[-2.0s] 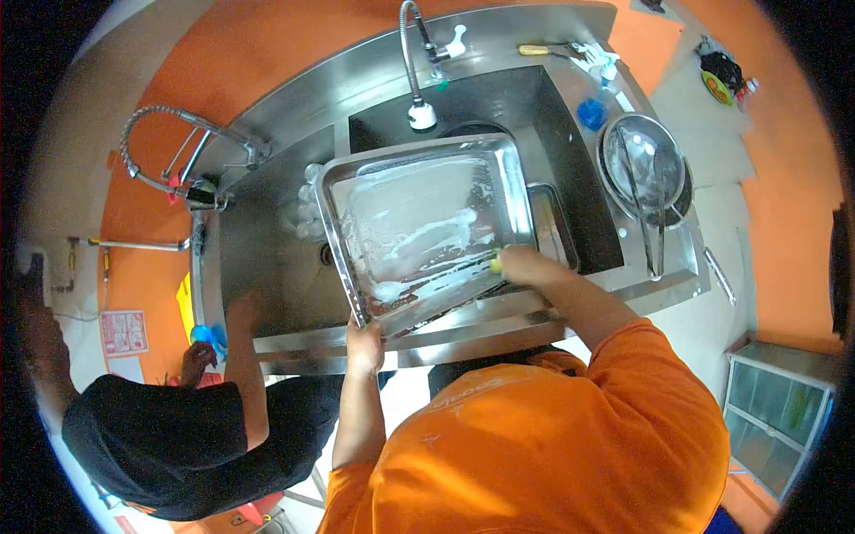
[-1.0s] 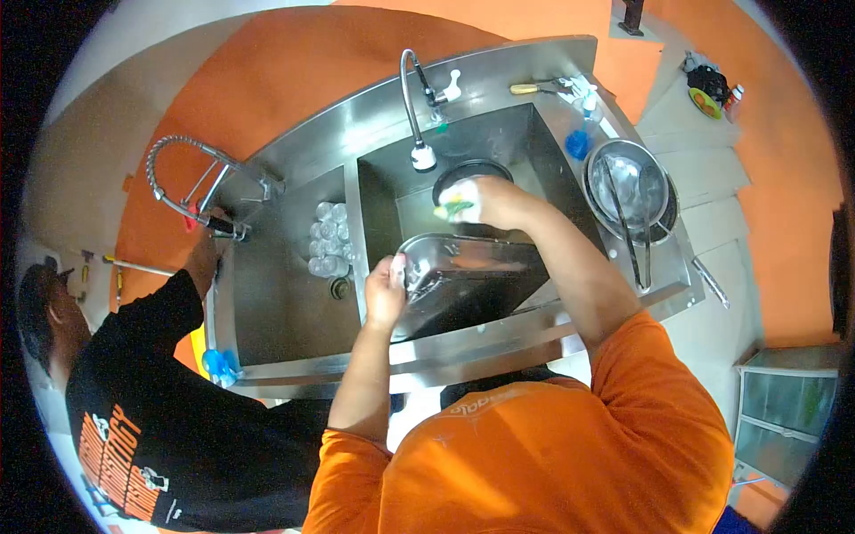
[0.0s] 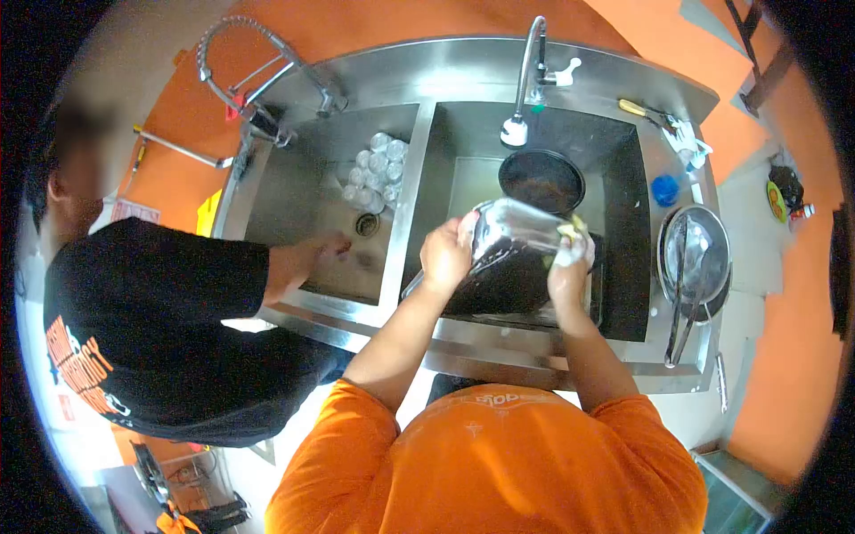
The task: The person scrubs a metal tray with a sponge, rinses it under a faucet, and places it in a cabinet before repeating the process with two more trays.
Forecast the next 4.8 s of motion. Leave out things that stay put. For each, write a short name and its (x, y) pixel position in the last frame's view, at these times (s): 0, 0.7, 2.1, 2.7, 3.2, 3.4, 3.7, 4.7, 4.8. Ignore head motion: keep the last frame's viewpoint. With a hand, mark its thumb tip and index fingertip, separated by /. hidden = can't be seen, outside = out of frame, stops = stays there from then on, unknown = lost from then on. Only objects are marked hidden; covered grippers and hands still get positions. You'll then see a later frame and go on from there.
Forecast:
large metal tray: (508, 260) (512, 264) (515, 218) (515, 236) (519, 244) (540, 248) (514, 236) (521, 251) (531, 251)
yellow-green sponge: (573, 232) (561, 226) (466, 285) (490, 326) (619, 238) (506, 248) (623, 193) (576, 265) (550, 273)
left hand: (475, 217)/(470, 233) (460, 228)/(464, 235) (413, 223)/(436, 218) (396, 243)/(421, 236) (405, 256)/(436, 243) (417, 248)/(451, 238) (395, 232)/(429, 225) (391, 268)/(415, 256) (402, 281)/(424, 259)
right hand: (564, 240)/(567, 231) (555, 243)/(561, 230) (457, 328)/(452, 305) (485, 362)/(477, 352) (595, 251)/(602, 231) (507, 282)/(497, 256) (603, 205)/(626, 186) (598, 242)/(602, 233) (573, 256)/(570, 247)

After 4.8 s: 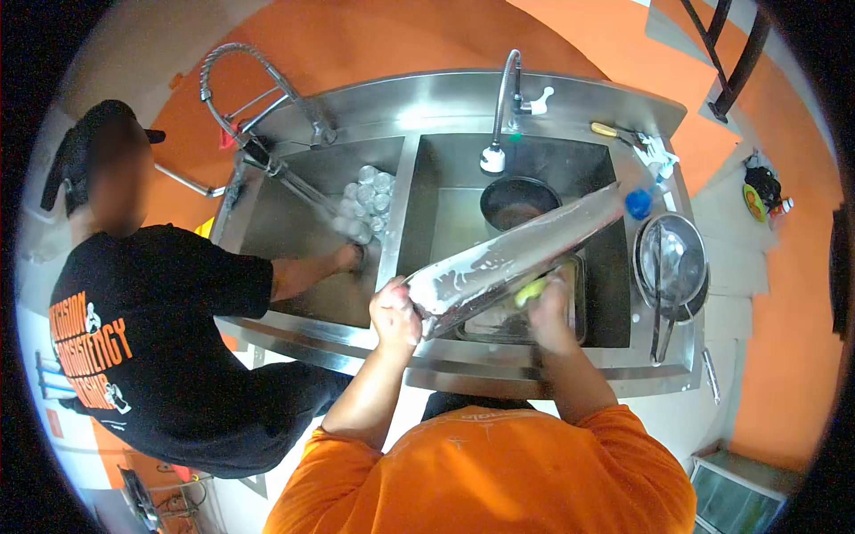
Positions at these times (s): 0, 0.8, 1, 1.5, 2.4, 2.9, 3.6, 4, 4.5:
large metal tray: (510, 262) (503, 229) (505, 222) (501, 205) (504, 177) (500, 158) (506, 270) (488, 261) (579, 260)
yellow-green sponge: (532, 290) (525, 288) (484, 319) (514, 306) (577, 278) (605, 283) (567, 286) (606, 260) (713, 337)
left hand: (395, 291)/(413, 275) (385, 287)/(420, 260) (390, 291)/(421, 260) (336, 277)/(358, 245) (366, 242)/(388, 231) (406, 248)/(423, 249) (421, 299)/(434, 291) (404, 299)/(419, 283) (447, 310)/(465, 278)
right hand: (553, 271)/(549, 264) (558, 266)/(531, 258) (517, 285)/(490, 276) (560, 247)/(525, 233) (598, 227)/(581, 224) (619, 227)/(598, 230) (555, 299)/(561, 288) (601, 268)/(603, 257) (727, 328)/(729, 324)

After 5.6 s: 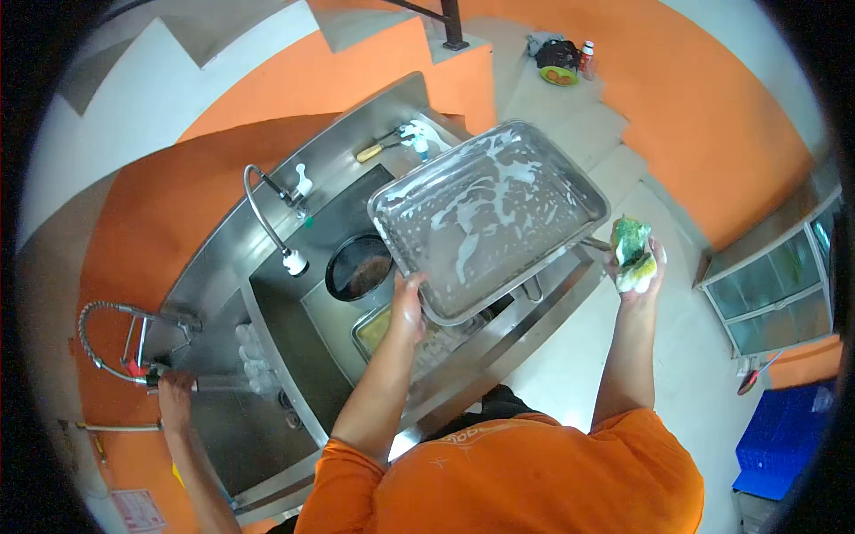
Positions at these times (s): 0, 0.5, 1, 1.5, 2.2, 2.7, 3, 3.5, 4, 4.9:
smaller metal tray: (427, 334) (427, 334) (427, 334) (410, 325) (385, 327) (338, 360) (297, 371) (268, 393) (289, 381) (295, 364)
yellow-green sponge: (632, 251) (470, 314) (408, 359) (408, 340) (409, 355) (397, 364) (372, 351) (354, 352) (360, 373) (345, 351)
left hand: (422, 274)/(415, 261) (336, 333)/(339, 332) (369, 379)/(361, 375) (385, 375)/(380, 378) (355, 366)/(358, 368) (335, 389)/(328, 377) (317, 404)/(303, 386) (308, 444)/(281, 430) (325, 434)/(302, 420) (327, 413)/(308, 402)
right hand: (654, 239)/(637, 228) (471, 323)/(469, 296) (427, 365)/(410, 360) (416, 356)/(408, 349) (424, 364)/(413, 358) (414, 366)/(405, 357) (377, 353)/(372, 336) (345, 356)/(347, 345) (359, 364)/(359, 358) (345, 348)/(343, 340)

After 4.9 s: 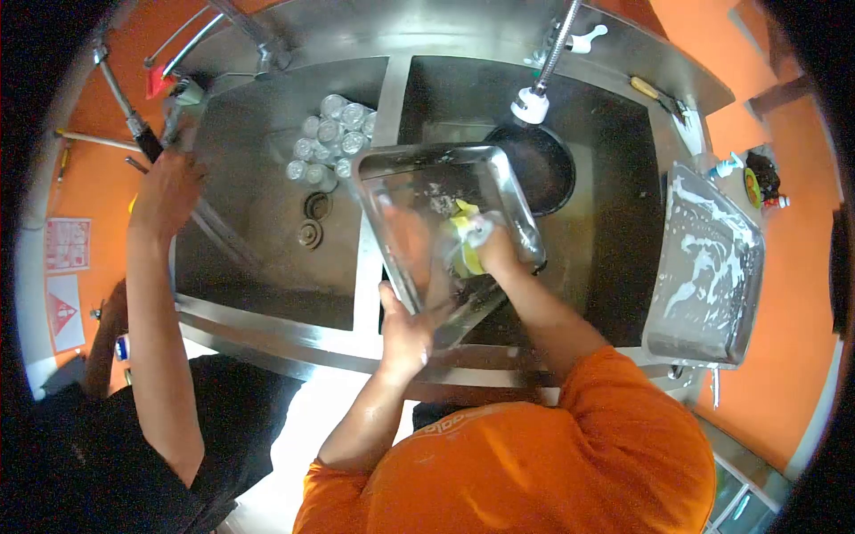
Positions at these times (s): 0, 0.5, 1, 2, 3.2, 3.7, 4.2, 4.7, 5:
smaller metal tray: (444, 234) (544, 222) (577, 243) (626, 327) (762, 427) (764, 426) (774, 425) (786, 434) (768, 416)
yellow-green sponge: (466, 235) (488, 230) (506, 195) (476, 321) (522, 315) (553, 308) (572, 278) (578, 278) (588, 283)
left hand: (423, 318)/(402, 283) (435, 317)/(415, 278) (432, 317)/(418, 287) (451, 316)/(455, 286) (487, 293)/(480, 266) (470, 305)/(464, 254) (415, 296)/(410, 249) (433, 316)/(423, 267) (416, 309)/(405, 266)
right hand: (470, 233)/(475, 223) (491, 226)/(490, 219) (498, 186)/(502, 182) (480, 325)/(476, 320) (527, 357)/(528, 316) (560, 327)/(555, 310) (578, 286)/(579, 272) (598, 273)/(598, 264) (614, 264)/(613, 254)

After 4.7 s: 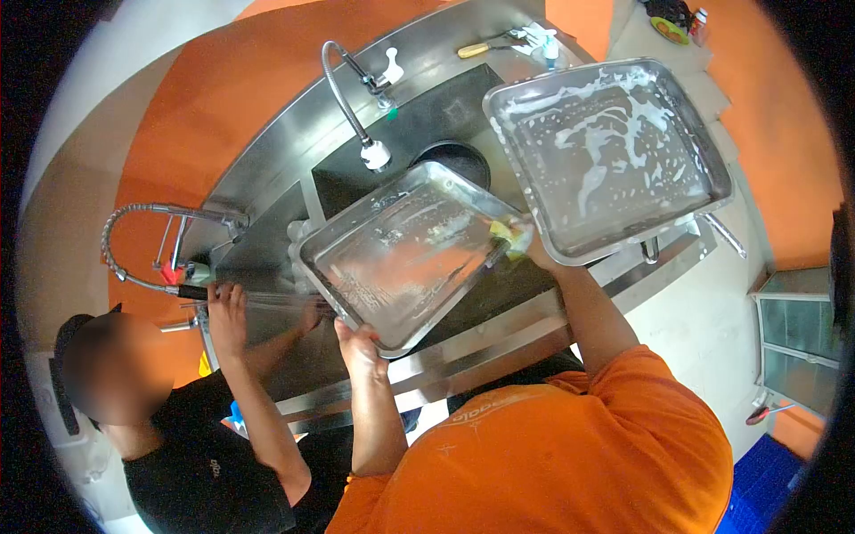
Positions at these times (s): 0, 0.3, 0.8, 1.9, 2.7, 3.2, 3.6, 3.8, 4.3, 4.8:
smaller metal tray: (412, 254) (403, 253) (415, 248) (409, 253) (396, 260) (392, 264) (399, 268) (384, 268) (397, 284) (405, 284)
yellow-green sponge: (508, 239) (530, 236) (501, 251) (502, 249) (473, 279) (501, 240) (503, 245) (510, 242) (452, 203) (434, 243)
left hand: (372, 329)/(354, 303) (368, 331)/(349, 308) (403, 324)/(372, 303) (409, 332)/(381, 312) (400, 339)/(369, 317) (388, 331)/(362, 311) (389, 332)/(367, 309) (374, 331)/(358, 313) (351, 347)/(357, 328) (386, 315)/(385, 304)
right hand: (520, 223)/(520, 216) (537, 205)/(536, 198) (507, 236)/(497, 231) (508, 237)/(502, 233) (476, 262)/(467, 262) (505, 228)/(492, 230) (508, 232)/(498, 234) (507, 224)/(510, 221) (454, 222)/(459, 192) (434, 244)/(438, 222)

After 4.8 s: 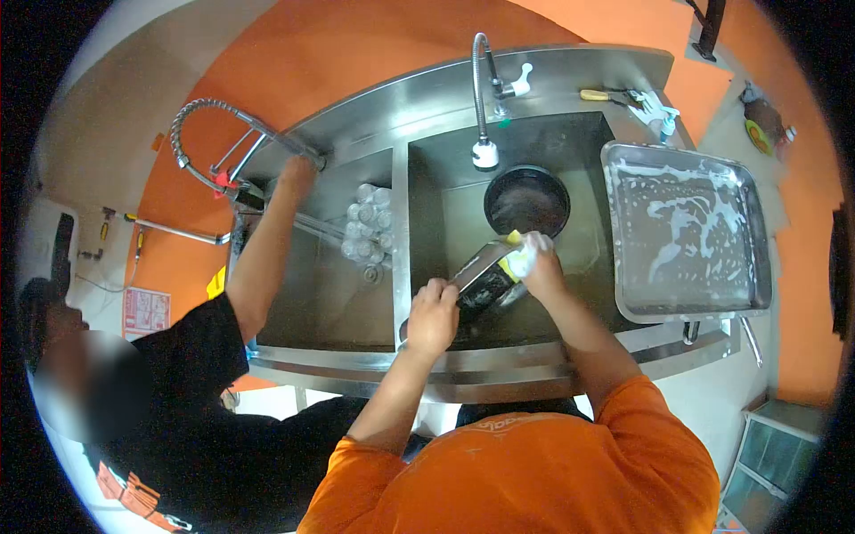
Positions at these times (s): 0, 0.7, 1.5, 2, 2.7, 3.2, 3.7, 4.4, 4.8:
smaller metal tray: (478, 283) (498, 280) (469, 278) (483, 291) (486, 287) (487, 297) (485, 259) (472, 260) (439, 267)
yellow-green sponge: (514, 256) (536, 255) (509, 243) (530, 247) (515, 230) (528, 258) (529, 282) (459, 284) (455, 201)
left hand: (448, 306)/(452, 295) (453, 292)/(464, 280) (427, 303)/(429, 302) (430, 310)/(431, 307) (440, 290)/(456, 276) (462, 307)/(470, 303) (461, 274)/(458, 270) (447, 291)/(447, 276) (417, 288)/(415, 286)
right hand: (514, 257)/(525, 239) (539, 259)/(541, 248) (508, 250)/(508, 232) (530, 259)/(532, 239) (515, 241)/(524, 224) (523, 276)/(529, 259) (531, 296)/(534, 277) (470, 305)/(467, 290) (456, 215)/(456, 204)

